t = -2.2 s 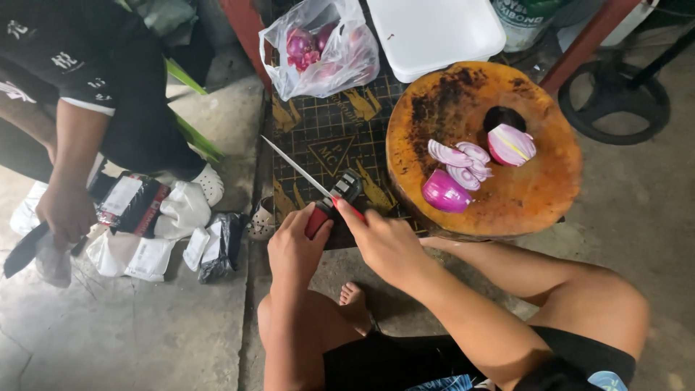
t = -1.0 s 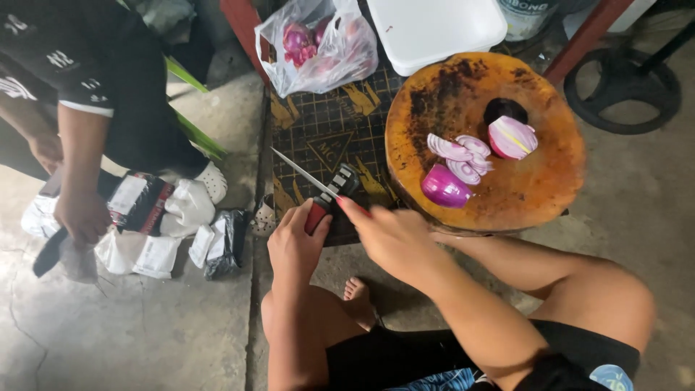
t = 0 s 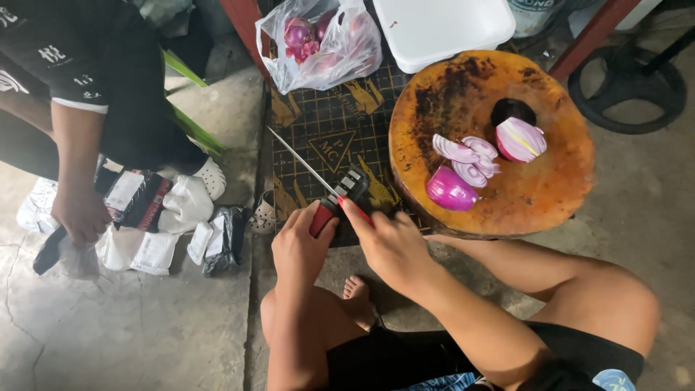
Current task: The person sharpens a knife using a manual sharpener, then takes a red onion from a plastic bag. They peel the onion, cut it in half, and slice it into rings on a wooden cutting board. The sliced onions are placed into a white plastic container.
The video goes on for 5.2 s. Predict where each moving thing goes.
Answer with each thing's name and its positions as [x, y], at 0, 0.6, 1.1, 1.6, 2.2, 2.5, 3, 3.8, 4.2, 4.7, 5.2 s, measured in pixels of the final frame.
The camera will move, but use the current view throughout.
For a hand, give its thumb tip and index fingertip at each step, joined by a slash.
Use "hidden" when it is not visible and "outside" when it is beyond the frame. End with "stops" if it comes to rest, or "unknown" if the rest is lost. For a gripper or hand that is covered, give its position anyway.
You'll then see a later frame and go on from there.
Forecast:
red-handled knife: [327, 187] [325, 188] [374, 228] [380, 246] [351, 216] [346, 209] [390, 242] [345, 211] [376, 241] [327, 198] [326, 196]
right hand: [368, 235]/[348, 203] [362, 237]/[346, 206] [415, 273]/[397, 242] [428, 301]/[408, 273] [395, 263]/[370, 233] [394, 252]/[365, 222] [438, 291]/[411, 253] [395, 253]/[364, 222] [440, 295]/[397, 257] [373, 252]/[354, 223] [365, 237]/[344, 204]

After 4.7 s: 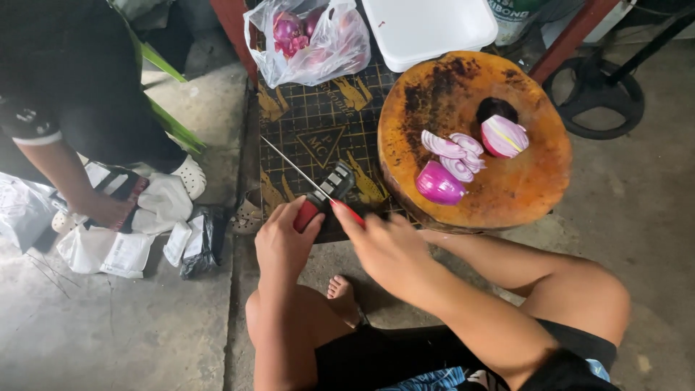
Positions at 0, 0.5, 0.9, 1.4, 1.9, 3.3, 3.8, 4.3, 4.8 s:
red-handled knife: [318, 189] [317, 187] [378, 238] [347, 208] [318, 182] [319, 185] [309, 185] [311, 186] [357, 226]
right hand: [364, 243]/[345, 214] [356, 228]/[335, 195] [435, 295]/[399, 253] [396, 261]/[367, 224] [359, 228]/[337, 199] [356, 228]/[336, 206] [349, 228]/[328, 203] [349, 228]/[328, 202] [415, 277]/[399, 268]

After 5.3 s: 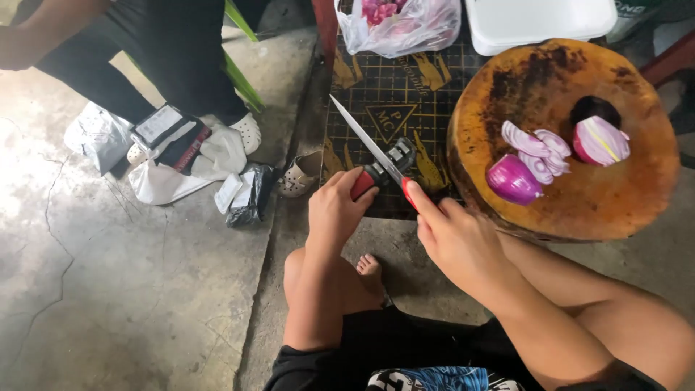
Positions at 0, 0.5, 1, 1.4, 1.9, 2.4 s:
red-handled knife: [390, 167] [389, 170] [406, 173] [378, 158] [460, 213] [383, 159]
right hand: [425, 219]/[410, 186] [423, 227]/[405, 192] [444, 235]/[429, 194] [409, 213]/[397, 175] [518, 299]/[498, 262] [411, 207]/[398, 177]

